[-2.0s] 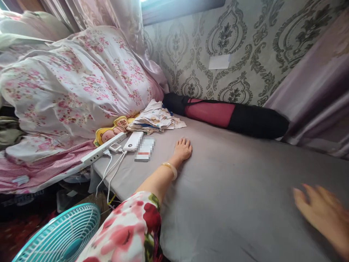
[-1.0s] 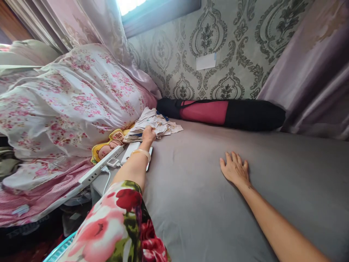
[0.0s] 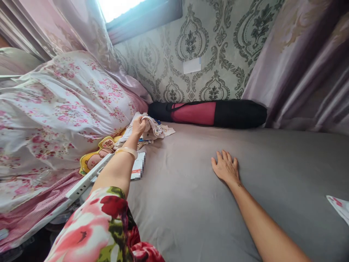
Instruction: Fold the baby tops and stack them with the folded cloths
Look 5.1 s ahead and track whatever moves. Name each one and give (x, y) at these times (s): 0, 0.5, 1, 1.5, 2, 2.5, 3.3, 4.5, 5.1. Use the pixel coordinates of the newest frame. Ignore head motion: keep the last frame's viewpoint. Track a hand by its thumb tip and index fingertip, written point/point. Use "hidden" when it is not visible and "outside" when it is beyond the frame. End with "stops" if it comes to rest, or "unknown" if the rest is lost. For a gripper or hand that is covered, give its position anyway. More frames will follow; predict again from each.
white lion-print baby top: (153, 128) (177, 135) (194, 145) (207, 146) (231, 171) (231, 177) (230, 172) (225, 168) (220, 171)
left hand: (146, 119)/(147, 120) (177, 117)/(178, 118) (207, 118)/(210, 115) (206, 133)/(214, 124) (222, 153)/(222, 147) (241, 158)/(223, 165) (215, 157)/(212, 160) (203, 151)/(204, 150) (204, 133)/(201, 128)
right hand: (214, 159)/(218, 153) (218, 158)/(218, 154) (208, 146)/(202, 145) (245, 134)/(238, 140) (251, 148)/(252, 154) (240, 159)/(234, 158) (248, 158)/(246, 160) (250, 154)/(242, 149) (278, 148)/(266, 143)

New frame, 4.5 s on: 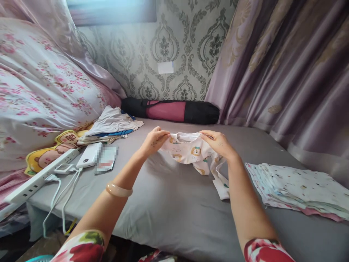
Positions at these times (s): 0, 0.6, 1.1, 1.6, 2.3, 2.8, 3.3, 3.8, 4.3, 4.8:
white lion-print baby top: (188, 150) (182, 149) (192, 132) (193, 117) (191, 127) (191, 125) (191, 122) (190, 121) (190, 127) (186, 156)
left hand: (170, 135)/(172, 135) (168, 116)/(167, 115) unknown
right hand: (202, 136)/(198, 134) (209, 125)/(207, 125) (214, 107)/(211, 109) (215, 94)/(213, 97) (216, 97)/(214, 102) (215, 95)/(214, 99) (217, 92)/(215, 95) (214, 96)/(211, 99) (216, 99)/(215, 104) (211, 114)/(214, 120)

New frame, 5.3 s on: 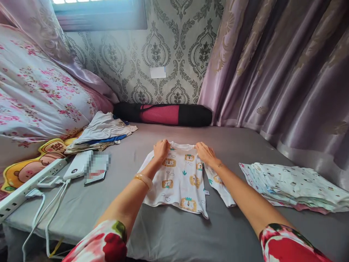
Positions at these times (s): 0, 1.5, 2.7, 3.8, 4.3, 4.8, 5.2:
white lion-print baby top: (180, 176) (180, 164) (179, 155) stops
left hand: (167, 144)/(168, 145) (172, 136)/(171, 138) (195, 146)/(201, 142) (203, 148)/(202, 143) stops
right hand: (196, 147)/(195, 148) (189, 137)/(189, 138) (216, 157)/(218, 157) (240, 151)/(241, 147) (209, 145)/(206, 142) (214, 150)/(208, 150) (213, 150)/(209, 151)

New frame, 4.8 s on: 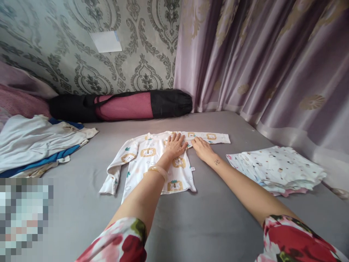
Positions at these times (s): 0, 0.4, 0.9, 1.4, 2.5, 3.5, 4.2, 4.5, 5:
left hand: (187, 143)/(184, 136) (188, 143)/(184, 136) (188, 144)/(184, 136) (187, 145)/(183, 138) (192, 188)/(193, 186) (168, 176)/(175, 172) (149, 167)/(154, 163) (148, 165)/(153, 161) (145, 162)/(150, 158)
right hand: (198, 145)/(192, 145) (197, 144)/(193, 146) (193, 139)/(194, 134) (209, 136)/(209, 133) (191, 146)/(187, 147) (173, 157)/(174, 148) unknown

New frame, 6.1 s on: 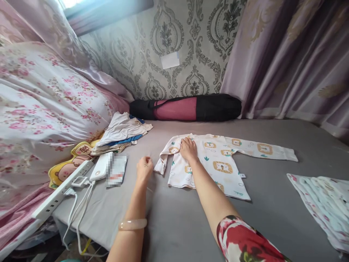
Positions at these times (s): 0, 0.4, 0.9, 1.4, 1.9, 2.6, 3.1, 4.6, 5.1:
left hand: (151, 159)/(152, 158) (164, 164)/(160, 166) (144, 134)/(144, 134) (144, 135)/(144, 134) (164, 148)/(163, 150) (175, 169)/(171, 174) (171, 170)/(170, 172) (180, 172)/(183, 163) (197, 178)/(193, 165)
right hand: (182, 144)/(182, 140) (182, 144)/(181, 140) (180, 143)/(181, 139) (176, 145)/(176, 141) (178, 143)/(180, 140) (189, 180)/(187, 168) (242, 183)/(246, 189) (189, 169)/(192, 158) (200, 164)/(200, 155)

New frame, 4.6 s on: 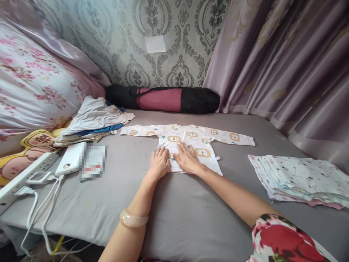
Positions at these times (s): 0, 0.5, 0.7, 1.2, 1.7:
left hand: (166, 159)/(168, 151) (182, 162)/(178, 152) (184, 165)/(178, 152) (181, 162)/(175, 151) (183, 164)/(171, 149)
right hand: (174, 155)/(177, 145) (184, 151)/(184, 143) (185, 140)/(187, 133) (187, 130)/(189, 125) (167, 136)/(167, 130)

